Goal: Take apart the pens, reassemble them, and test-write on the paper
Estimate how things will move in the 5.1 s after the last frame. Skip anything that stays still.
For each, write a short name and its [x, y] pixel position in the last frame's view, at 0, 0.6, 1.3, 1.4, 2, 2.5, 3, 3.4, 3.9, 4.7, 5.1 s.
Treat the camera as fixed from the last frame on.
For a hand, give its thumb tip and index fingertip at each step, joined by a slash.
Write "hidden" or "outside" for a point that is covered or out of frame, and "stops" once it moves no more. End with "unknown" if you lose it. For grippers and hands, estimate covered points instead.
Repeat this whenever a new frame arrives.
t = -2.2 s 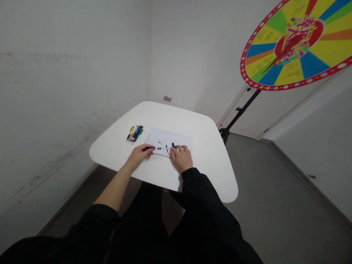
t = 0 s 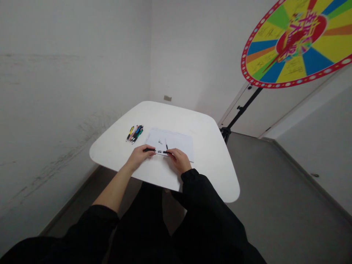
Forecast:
thin ink refill: [167, 145] [167, 145] [167, 146] [167, 147] [174, 145] [176, 148] [176, 148] [175, 147] [174, 147] [170, 148] [170, 150]
right hand: [169, 154]/[165, 152] [167, 154]/[163, 152] [171, 146]/[168, 146] [170, 147]/[168, 148] [175, 146]/[173, 147] [186, 146]/[187, 147] [185, 147]/[186, 148] [185, 147]/[186, 148] [185, 147]/[186, 148] [177, 150]/[178, 146] [174, 150]/[173, 151]

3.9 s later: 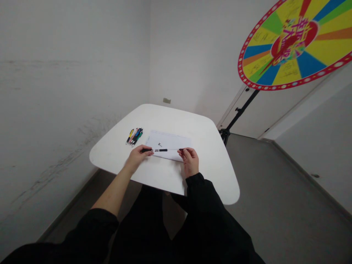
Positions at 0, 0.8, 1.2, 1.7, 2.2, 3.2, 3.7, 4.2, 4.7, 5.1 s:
clear pen barrel with black clip: [154, 150] [154, 151] [156, 152] [152, 147] [146, 143] [148, 146] [150, 147] stops
black pen grip sleeve: [163, 150] [164, 151] [165, 152] [161, 146] [154, 139] [157, 144] [158, 146] stops
small pen spring: [161, 145] [161, 145] [161, 145] [161, 145] [161, 145] [169, 143] [168, 145] [167, 145] stops
left hand: [153, 152]/[151, 148] [153, 153]/[151, 149] [154, 154]/[152, 150] [149, 149]/[148, 146] [143, 146]/[141, 142] [146, 148]/[144, 145] [148, 149]/[146, 146] stops
right hand: [184, 149]/[185, 150] [176, 152]/[177, 149] [173, 152]/[173, 153] [172, 149]/[170, 149] [162, 146]/[161, 146] [171, 145]/[169, 145] [170, 146]/[168, 146] [170, 146]/[168, 147] [167, 147]/[165, 148] [166, 148]/[165, 147]

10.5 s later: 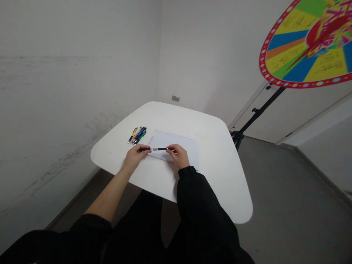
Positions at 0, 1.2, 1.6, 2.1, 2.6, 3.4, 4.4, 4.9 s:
clear pen barrel with black clip: [153, 149] [156, 154] [155, 156] [154, 157] [154, 158] [153, 156] [201, 133] [195, 133]
black pen grip sleeve: [162, 149] [165, 156] [164, 162] [158, 167] [157, 167] [157, 165] [191, 137] hidden
small pen tip cone: [167, 149] [170, 158] hidden hidden hidden hidden hidden hidden
left hand: [150, 151]/[149, 147] [153, 155]/[151, 149] [153, 157]/[152, 150] [153, 154]/[149, 145] [153, 156]/[150, 144] [152, 153]/[149, 143] [158, 159]/[161, 152] [158, 159]/[161, 154]
right hand: [166, 149]/[166, 149] [169, 158]/[168, 159] [168, 166]/[167, 169] [159, 172]/[161, 177] [158, 174]/[161, 179] [157, 171]/[157, 174] [189, 133]/[189, 136] [186, 134]/[186, 137]

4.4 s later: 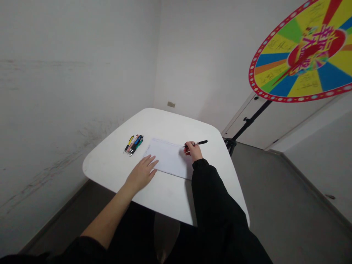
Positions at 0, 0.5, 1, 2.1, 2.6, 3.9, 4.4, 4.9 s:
clear pen barrel with black clip: [197, 143] [192, 142] stops

